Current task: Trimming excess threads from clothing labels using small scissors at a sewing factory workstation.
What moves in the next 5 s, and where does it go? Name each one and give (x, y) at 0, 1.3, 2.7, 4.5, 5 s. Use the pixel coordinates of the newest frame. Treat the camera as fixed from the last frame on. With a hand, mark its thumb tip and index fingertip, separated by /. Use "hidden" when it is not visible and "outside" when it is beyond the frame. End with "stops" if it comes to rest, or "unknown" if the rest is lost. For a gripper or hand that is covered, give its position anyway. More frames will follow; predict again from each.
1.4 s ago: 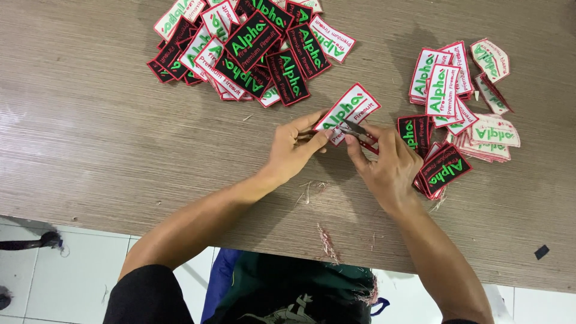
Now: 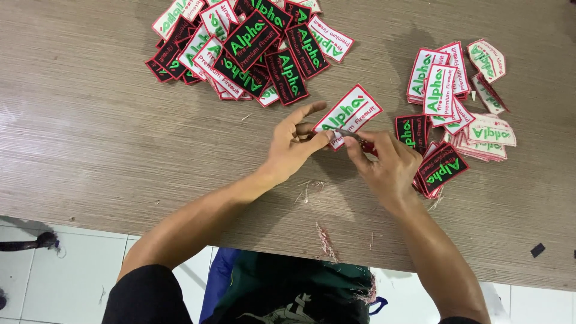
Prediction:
small red-handled thread snips: (359, 140) (359, 139) (403, 121) (469, 117) (461, 115)
white Alpha label with red border: (347, 116) (341, 117) (348, 122) (219, 36) (219, 36)
left hand: (331, 133)/(326, 101) (331, 132)/(323, 108) (333, 132)/(329, 118) (313, 212)/(372, 168) unknown
right hand: (348, 138)/(363, 136) (347, 136)/(361, 133) (386, 114)/(382, 125) (468, 101)/(455, 104) (459, 106)/(448, 103)

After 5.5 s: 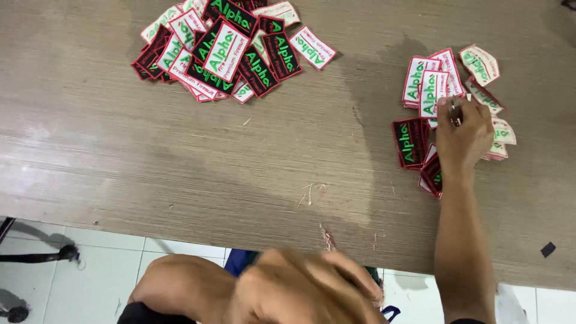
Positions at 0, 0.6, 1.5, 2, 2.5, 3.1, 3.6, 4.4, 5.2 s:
small red-handled thread snips: (455, 112) (444, 109) (453, 111) (462, 106) (450, 80) (431, 35) (358, 115) (404, 112) (383, 114)
white Alpha label with red border: (434, 94) (434, 93) (447, 90) (453, 84) (456, 38) (406, 9) (332, 105) (337, 120) (347, 112)
left hand: outside (369, 263)/(386, 208) (389, 239)/(373, 186) (361, 215)/(345, 169) (443, 214)/(460, 239) (391, 170)/(431, 216) (334, 102)/(333, 108) (334, 103)/(331, 125) (337, 110)/(336, 106)
right hand: (445, 101)/(450, 101) (424, 108)/(455, 101) (445, 97)/(457, 105) (457, 93)/(459, 101) (466, 15)/(487, 24) (408, 20)/(415, 36) (341, 108)/(342, 118) (403, 95)/(373, 117) (362, 103)/(363, 117)

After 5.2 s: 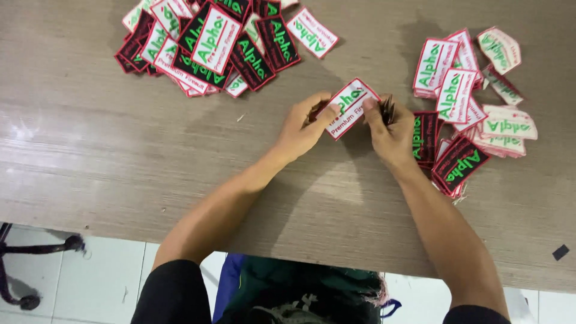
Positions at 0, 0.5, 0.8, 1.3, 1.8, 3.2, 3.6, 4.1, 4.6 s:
small red-handled thread snips: (388, 111) (389, 103) (385, 113) (383, 117) (388, 117) (373, 130) (382, 129) (379, 129) (376, 128)
left hand: (338, 107)/(337, 102) (346, 113)/(341, 98) (339, 111)/(333, 96) (337, 109)/(336, 105) (335, 108)/(329, 112) (335, 114)/(341, 102) (335, 115)/(342, 102) (336, 116)/(343, 106) (335, 117)/(342, 111)
right hand: (366, 99)/(366, 113) (366, 91)/(365, 100) (367, 101)/(366, 106) (365, 102)/(362, 123) (377, 105)/(369, 106) (356, 123)/(361, 126) (366, 116)/(364, 130) (362, 118)/(360, 132) (359, 120)/(360, 129)

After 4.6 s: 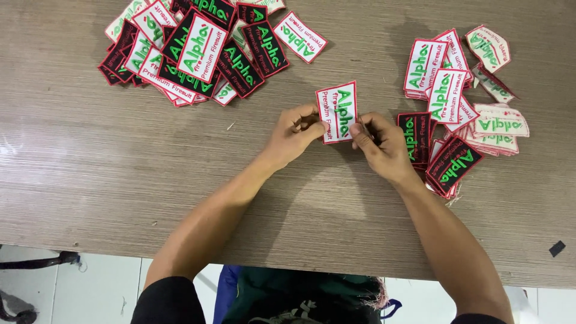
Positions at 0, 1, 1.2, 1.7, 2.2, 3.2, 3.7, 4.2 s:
small red-handled thread snips: (369, 133) (380, 138) (382, 136) (383, 135) (369, 129) (368, 136) (377, 129) (364, 135)
white Alpha label with red border: (337, 112) (343, 139) (346, 140) (342, 135) (333, 136) (335, 135) (341, 121) (340, 123)
left hand: (327, 124)/(334, 117) (317, 108)/(329, 107) (334, 135)/(337, 114) (335, 134)/(335, 125) (333, 126)/(334, 116) (331, 124)/(337, 117) (330, 130)/(333, 119) (341, 130)/(333, 102)
right hand: (352, 126)/(353, 134) (362, 127)/(363, 124) (367, 124)/(365, 121) (357, 125)/(359, 116) (355, 125)/(369, 111) (345, 138)/(356, 131) (364, 128)/(384, 122) (355, 134)/(371, 129)

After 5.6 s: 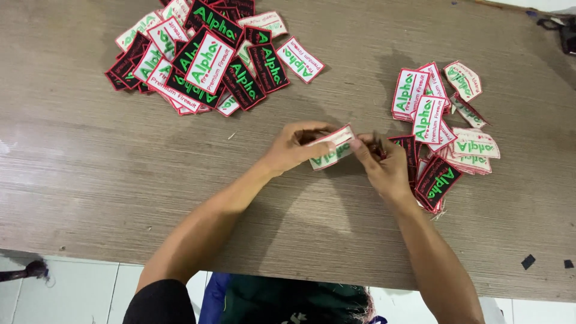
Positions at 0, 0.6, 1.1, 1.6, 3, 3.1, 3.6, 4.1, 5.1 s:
small red-handled thread snips: (379, 148) (364, 148) (363, 150) (364, 152) (369, 156) (369, 156) (397, 138) (399, 135) (397, 144)
white Alpha label with red border: (331, 148) (326, 141) (325, 144) (324, 146) (329, 156) (329, 156) (332, 150) (348, 135) (343, 130)
left hand: (337, 148)/(338, 131) (326, 133)/(326, 121) (332, 137)/(334, 115) (332, 138)/(335, 112) (332, 145)/(335, 140) (333, 147)/(337, 141) (332, 141)/(334, 136) (322, 120)/(335, 145) (328, 136)/(332, 125)
right hand: (348, 139)/(351, 141) (354, 149)/(367, 144) (354, 145)/(367, 146) (348, 145)/(364, 146) (352, 142)/(349, 153) (351, 141)/(347, 154) (384, 130)/(372, 137) (372, 129)/(373, 132) (359, 142)/(365, 137)

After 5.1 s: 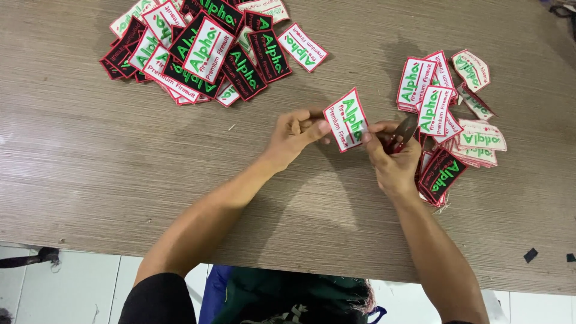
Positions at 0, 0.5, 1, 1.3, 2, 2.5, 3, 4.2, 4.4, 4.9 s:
small red-handled thread snips: (402, 134) (392, 136) (380, 142) (381, 141) (391, 132) (394, 130) (445, 112) (376, 132) (390, 127) (384, 130)
white Alpha label with red border: (347, 120) (339, 124) (334, 129) (335, 126) (338, 118) (287, 67) (257, 71) stops
white Alpha label with red border: (434, 110) (434, 110) (434, 110) (434, 110) (434, 110) (434, 110) (434, 105) (345, 135) (357, 121) (353, 127)
left hand: (331, 126)/(335, 114) (327, 111)/(333, 124) (320, 110)/(325, 128) (305, 103)/(308, 129) (336, 123)/(335, 131) (289, 103)/(295, 76) (331, 126)/(336, 103) (339, 150)/(338, 130) (324, 119)/(332, 112) (322, 111)/(335, 109)
right hand: (363, 133)/(369, 127) (355, 135)/(362, 129) (345, 142)/(352, 135) (347, 142)/(354, 137) (373, 129)/(370, 127) (372, 128)/(371, 124) (423, 114)/(449, 110) (355, 133)/(358, 135) (368, 126)/(369, 130) (362, 129)/(365, 132)

